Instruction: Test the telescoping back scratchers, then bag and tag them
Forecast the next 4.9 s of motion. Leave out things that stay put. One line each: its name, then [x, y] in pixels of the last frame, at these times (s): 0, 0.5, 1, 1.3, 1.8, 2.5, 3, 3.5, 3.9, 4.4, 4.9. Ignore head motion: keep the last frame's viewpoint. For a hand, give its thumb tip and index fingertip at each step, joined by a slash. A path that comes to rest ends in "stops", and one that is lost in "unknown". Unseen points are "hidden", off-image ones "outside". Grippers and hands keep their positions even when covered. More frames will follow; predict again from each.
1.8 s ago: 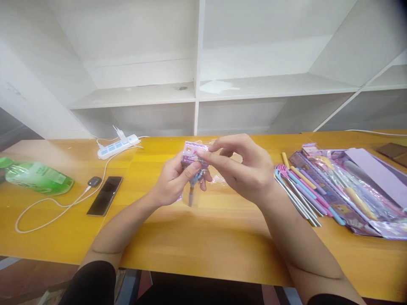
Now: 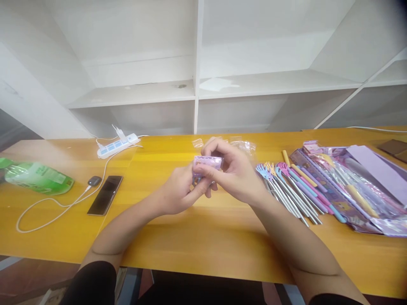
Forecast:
bagged blue back scratcher with purple tag: [203, 170] [205, 172] [205, 171] [202, 171] [201, 171] [201, 151] [282, 161] [366, 171] [374, 185] stops
left hand: [213, 180]/[210, 192] [213, 183]/[213, 192] [211, 178]/[214, 176] [208, 176]/[211, 173] [205, 175]/[210, 173] [187, 153]/[194, 140] [224, 185]/[225, 177] [223, 190]/[227, 182] [224, 192]/[228, 183] stops
right hand: [194, 176]/[209, 164] [193, 180]/[210, 165] [197, 173]/[206, 164] [204, 169]/[201, 160] [208, 171]/[202, 160] [210, 183]/[212, 178] unknown

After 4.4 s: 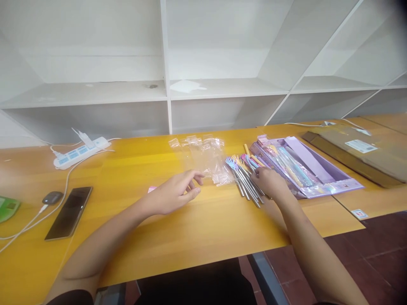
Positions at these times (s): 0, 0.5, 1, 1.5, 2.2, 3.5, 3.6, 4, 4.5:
telescoping back scratcher with blue claw: hidden [259, 165] [222, 135] [236, 116] [250, 119] [208, 136] [208, 137] [202, 141] [199, 144]
light blue handle grip: hidden hidden [210, 155] [182, 165] [164, 158] [144, 147] [145, 147] [153, 150] [158, 153]
left hand: [199, 189]/[205, 180] [198, 189]/[205, 179] [200, 180]/[198, 166] [185, 167]/[186, 176] [166, 163]/[178, 151] [143, 152]/[155, 145] [142, 153]/[156, 143] [151, 157]/[169, 146] [155, 158]/[173, 150]
right hand: [255, 174]/[256, 179] [255, 164]/[257, 167] [209, 148]/[217, 152] [235, 106]/[214, 133] [248, 108]/[229, 125] [242, 111]/[226, 126] [241, 109]/[225, 128] [229, 115]/[215, 133] [221, 118]/[211, 137]

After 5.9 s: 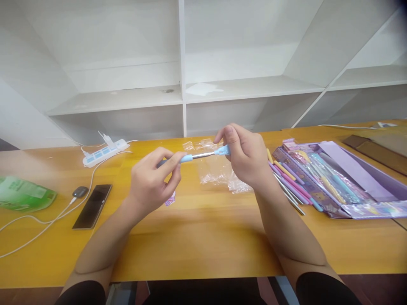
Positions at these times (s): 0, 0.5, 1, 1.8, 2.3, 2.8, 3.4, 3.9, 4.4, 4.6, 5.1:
telescoping back scratcher with blue claw: [209, 153] [203, 152] [194, 149] [185, 153] [190, 142] [197, 134] [212, 115] [231, 117] [238, 106] [233, 103] [229, 110]
light blue handle grip: [176, 160] [169, 156] [165, 154] [157, 156] hidden hidden hidden hidden [78, 128] [67, 124] [77, 130]
left hand: [174, 164]/[186, 157] [170, 161]/[180, 155] [165, 157]/[172, 151] [173, 155]/[173, 155] [160, 148]/[160, 149] [151, 142]/[150, 144] [117, 131]/[116, 132] [101, 131]/[100, 132] [96, 128]/[86, 125] [94, 130]/[74, 127] [49, 126]/[66, 142]
right hand: [226, 126]/[216, 146] [218, 135]/[214, 140] [205, 149]/[201, 148] [200, 151]/[194, 150] [217, 138]/[215, 136] [233, 130]/[232, 126] [295, 107]/[302, 102] [345, 98]/[366, 106] [395, 86]/[388, 90] [392, 89]/[378, 95] [365, 93]/[365, 95]

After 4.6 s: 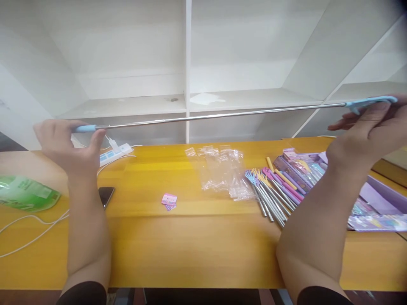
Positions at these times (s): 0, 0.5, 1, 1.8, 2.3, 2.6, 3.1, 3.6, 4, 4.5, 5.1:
telescoping back scratcher with blue claw: [235, 114] [231, 120] [229, 120] [206, 126] [209, 129] [206, 130] [195, 138] [187, 156] [183, 154] [184, 153] [193, 141]
light blue handle grip: [83, 129] [91, 134] [89, 135] [124, 140] [135, 144] [137, 144] [143, 147] [164, 159] [160, 155] [160, 154] [144, 148]
left hand: [107, 135]/[87, 131] [68, 130]/[80, 145] [110, 134]/[94, 138] [140, 137]/[129, 143] [148, 140]/[140, 145] [153, 141]/[143, 146] [159, 146]/[150, 148] [181, 159]/[168, 160] [177, 159]/[165, 155] [176, 157]/[164, 154] [158, 148]/[148, 147]
right hand: [383, 107]/[371, 111] [358, 109]/[359, 110] [343, 112]/[352, 107] [266, 118]/[267, 115] [263, 120]/[264, 117] [256, 123]/[257, 119] [229, 136]/[229, 130] [209, 158]/[205, 151] [202, 159]/[200, 157] [213, 158]/[205, 157] [238, 143]/[237, 144]

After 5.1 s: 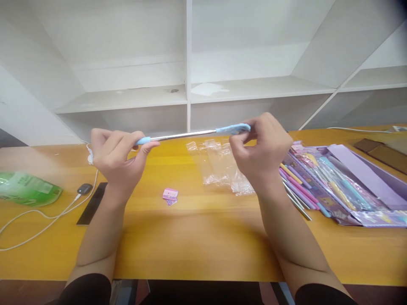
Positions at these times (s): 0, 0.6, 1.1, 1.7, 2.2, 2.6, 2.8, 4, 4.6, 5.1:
telescoping back scratcher with blue claw: [193, 134] [197, 125] [225, 108] [224, 112] [241, 112] [236, 110] [237, 110] [226, 112] [213, 119] [205, 122]
light blue handle grip: [141, 141] [137, 136] [99, 129] [102, 131] [103, 129] [96, 129] [95, 128] [121, 133] [132, 136] [129, 137]
left hand: [156, 141]/[145, 141] [152, 135]/[142, 137] [124, 137]/[109, 128] [117, 135]/[106, 135] [117, 135]/[106, 132] [111, 132]/[101, 131] [109, 130]/[100, 130] [136, 129]/[126, 136] [143, 131]/[136, 137] [142, 133]/[134, 139]
right hand: [243, 135]/[241, 136] [260, 124]/[252, 120] [331, 106]/[322, 101] [335, 109]/[326, 94] unknown

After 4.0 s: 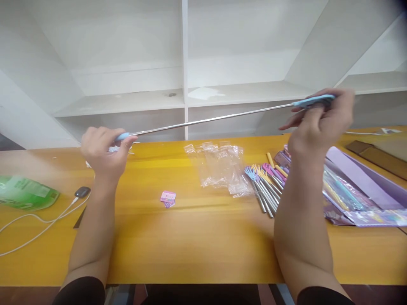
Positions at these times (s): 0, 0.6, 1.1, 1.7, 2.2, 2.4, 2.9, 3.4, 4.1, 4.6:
telescoping back scratcher with blue claw: [221, 117] [209, 123] [201, 126] [193, 136] [192, 137] [183, 151] [181, 151] [183, 154] [188, 136] [191, 134]
light blue handle grip: [120, 136] [131, 140] [128, 141] [141, 148] [143, 150] [160, 156] [157, 154] [160, 156] [139, 143] [140, 143]
left hand: [134, 133]/[125, 139] [141, 135]/[134, 141] [140, 136]/[132, 143] [149, 144]/[143, 147] [157, 148]/[149, 149] [171, 154]/[161, 154] [173, 156]/[161, 153] [176, 158]/[163, 155] [156, 142]/[148, 145] [153, 140]/[146, 143]
right hand: [314, 107]/[312, 99] [281, 113]/[274, 108] [263, 113]/[257, 112] [243, 127]/[232, 124] [239, 131]/[227, 127] [215, 148]/[201, 143] [209, 154]/[195, 150] [209, 157]/[198, 153] [226, 141]/[220, 134] [236, 135]/[230, 127]

